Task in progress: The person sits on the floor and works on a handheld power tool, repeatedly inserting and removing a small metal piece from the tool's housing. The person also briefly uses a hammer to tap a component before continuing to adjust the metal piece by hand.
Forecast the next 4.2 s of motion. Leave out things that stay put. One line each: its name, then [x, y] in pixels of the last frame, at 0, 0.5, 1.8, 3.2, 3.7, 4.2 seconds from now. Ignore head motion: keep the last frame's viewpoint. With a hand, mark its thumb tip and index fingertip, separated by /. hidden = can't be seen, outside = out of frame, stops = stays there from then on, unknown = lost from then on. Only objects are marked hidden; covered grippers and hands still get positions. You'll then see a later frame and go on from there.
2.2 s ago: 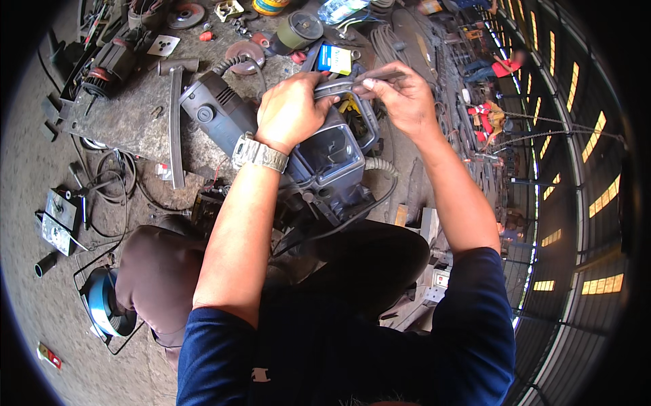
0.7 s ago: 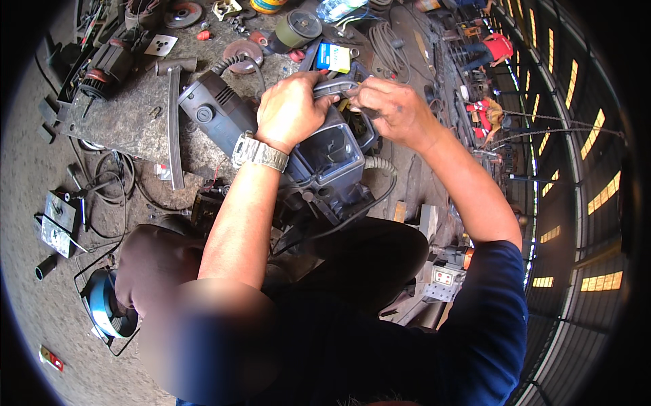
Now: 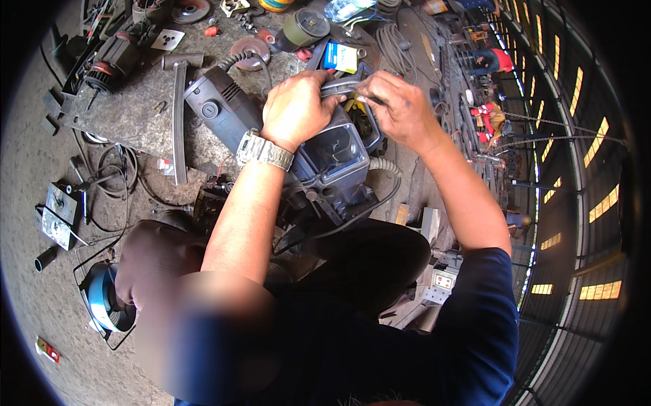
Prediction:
small thin metal blade: [368, 98] [353, 84] [348, 81] hidden hidden [333, 63]
left hand: [339, 98]/[328, 77] [339, 98]/[328, 77] [336, 88]/[344, 76] [349, 74]/[336, 68] [343, 67]/[330, 74] [332, 68]/[323, 68]
right hand: [371, 102]/[361, 89] [358, 88]/[347, 75] [351, 83]/[335, 84] [327, 79]/[321, 73] [325, 72]/[327, 73] [339, 73]/[336, 45]

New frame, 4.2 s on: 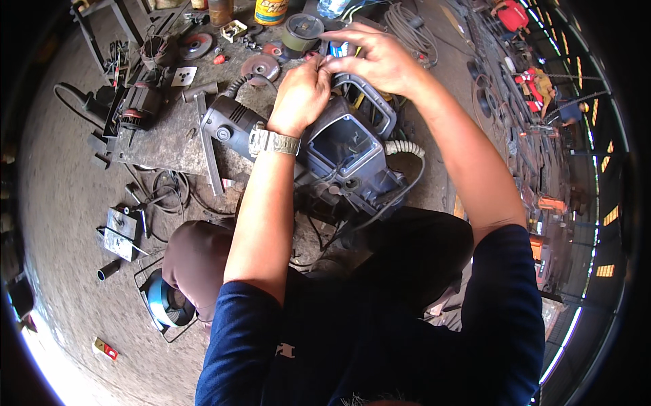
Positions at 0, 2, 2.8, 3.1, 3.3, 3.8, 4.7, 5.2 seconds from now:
small thin metal blade: [328, 61] [351, 66] [353, 65] [356, 63] [356, 65] [350, 72] [354, 76] [357, 76]
left hand: [328, 65]/[323, 68] [334, 97]/[333, 75] [333, 95]/[333, 75] [338, 94]/[336, 75] [336, 83]/[336, 72] [335, 61]/[340, 58] [360, 65]/[358, 72] [361, 65]/[361, 71]
right hand: [333, 69]/[322, 44] [347, 73]/[347, 66] [344, 70]/[344, 58] [342, 72]/[346, 58] [345, 73]/[348, 59] [341, 75]/[346, 69] [346, 83]/[347, 74] [349, 83]/[352, 75]

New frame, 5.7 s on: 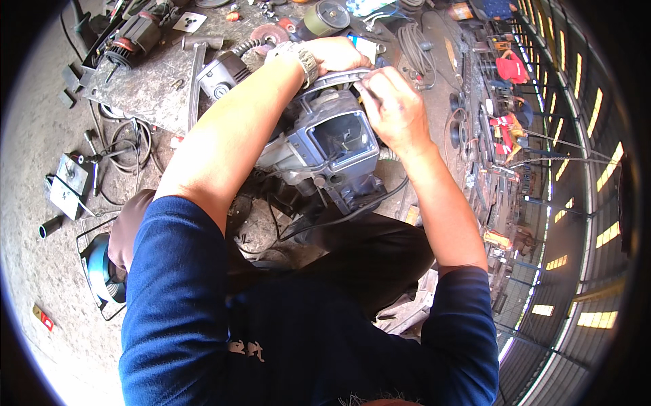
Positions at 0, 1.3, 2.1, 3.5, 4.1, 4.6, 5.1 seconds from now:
small thin metal blade: [366, 88] [362, 90] [386, 89] hidden [430, 160] [423, 148] [420, 128]
left hand: [373, 68]/[361, 74] [351, 77]/[362, 73] [353, 77]/[363, 74] [404, 194]/[398, 187] [350, 293]/[346, 288] [365, 300]/[360, 297] [365, 315]/[363, 308]
right hand: [362, 91]/[369, 87] [354, 116]/[354, 97] [387, 84]/[385, 89] [429, 135]/[421, 128] [445, 157]/[432, 146] [441, 150]/[425, 140] [434, 129]/[420, 120]

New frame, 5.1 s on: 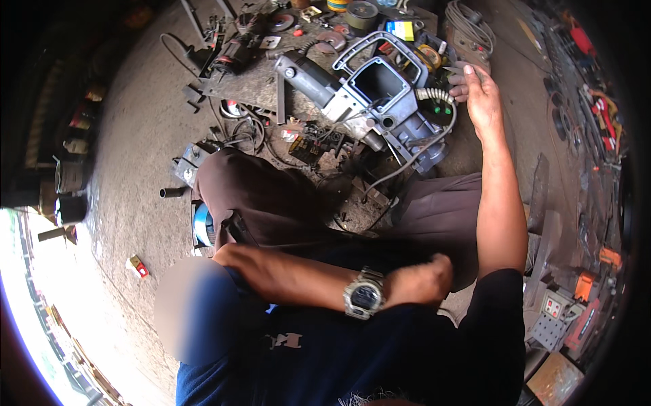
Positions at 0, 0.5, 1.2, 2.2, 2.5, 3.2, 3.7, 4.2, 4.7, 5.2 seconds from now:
small thin metal blade: [455, 70] [443, 87] [399, 149] [418, 152] [427, 155] [421, 156] [419, 157] [448, 100] [461, 95] [475, 90]
dark tapered metal strip: hidden hidden [381, 148] [264, 88] [272, 81] [263, 85] [256, 92] hidden hidden hidden
left hand: [430, 279]/[428, 269] [337, 166]/[328, 158] [366, 152]/[365, 146] [264, 96]/[262, 102] [265, 97]/[260, 100] [259, 94]/[257, 96] [254, 94]/[252, 93] [251, 89]/[242, 89] [255, 55]/[250, 53] [283, 56]/[279, 53]
right hand: [464, 65]/[454, 65] [450, 88]/[442, 80] [398, 153]/[392, 139] [419, 162]/[415, 144] [416, 162]/[414, 147] [413, 166]/[414, 150] [412, 161]/[412, 145] [447, 107]/[445, 102] [443, 106]/[444, 101] [433, 106]/[440, 104]

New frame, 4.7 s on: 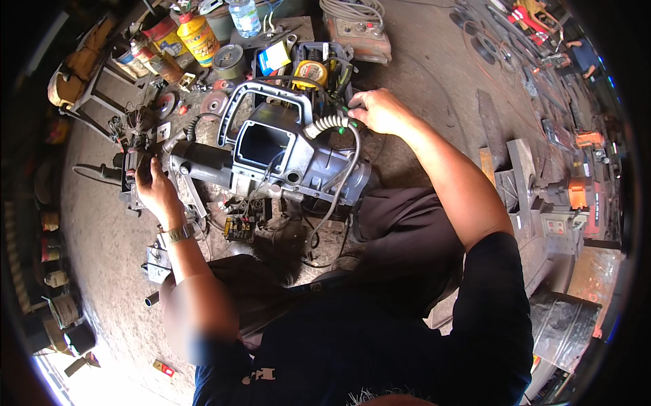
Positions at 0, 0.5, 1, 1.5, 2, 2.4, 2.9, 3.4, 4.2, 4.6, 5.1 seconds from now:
small thin metal blade: [363, 95] [376, 83] [390, 70] [279, 117] [279, 107] [269, 99] [245, 85] hidden hidden hidden [267, 76]
green-handled pliers: [346, 118] [339, 109] [338, 74] [224, 130] [218, 129] [222, 141] [212, 127] [215, 126] hidden hidden [244, 82]
left hand: [151, 159]/[148, 157] [173, 149]/[170, 146] [224, 132]/[229, 126] [247, 136]/[246, 123] [248, 133]/[255, 125] [252, 117]/[266, 115] [243, 99]/[259, 92] [253, 96]/[261, 88] [255, 103]/[241, 93] [264, 100]/[258, 92] [263, 99]/[252, 92]
right hand: [351, 115]/[351, 107] [342, 119]/[349, 110] [383, 78]/[383, 79] [278, 120]/[276, 126] [280, 109]/[279, 101] [269, 99]/[278, 94] [240, 92]/[275, 81] [263, 115]/[277, 88] [253, 89]/[263, 81] [262, 97]/[274, 88] [291, 68]/[283, 56]

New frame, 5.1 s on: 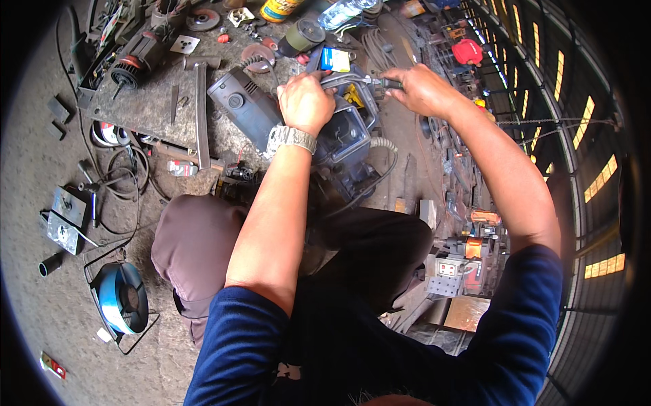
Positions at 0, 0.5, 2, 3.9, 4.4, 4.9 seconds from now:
green-handled pliers: [384, 83] [384, 85] [377, 85] [376, 82] [375, 77] [372, 75]
right hand: [391, 94]/[384, 78] [388, 94]/[376, 76] [390, 91]/[373, 79] [391, 93]/[371, 79] [389, 92]/[370, 74] [394, 86]/[364, 71]

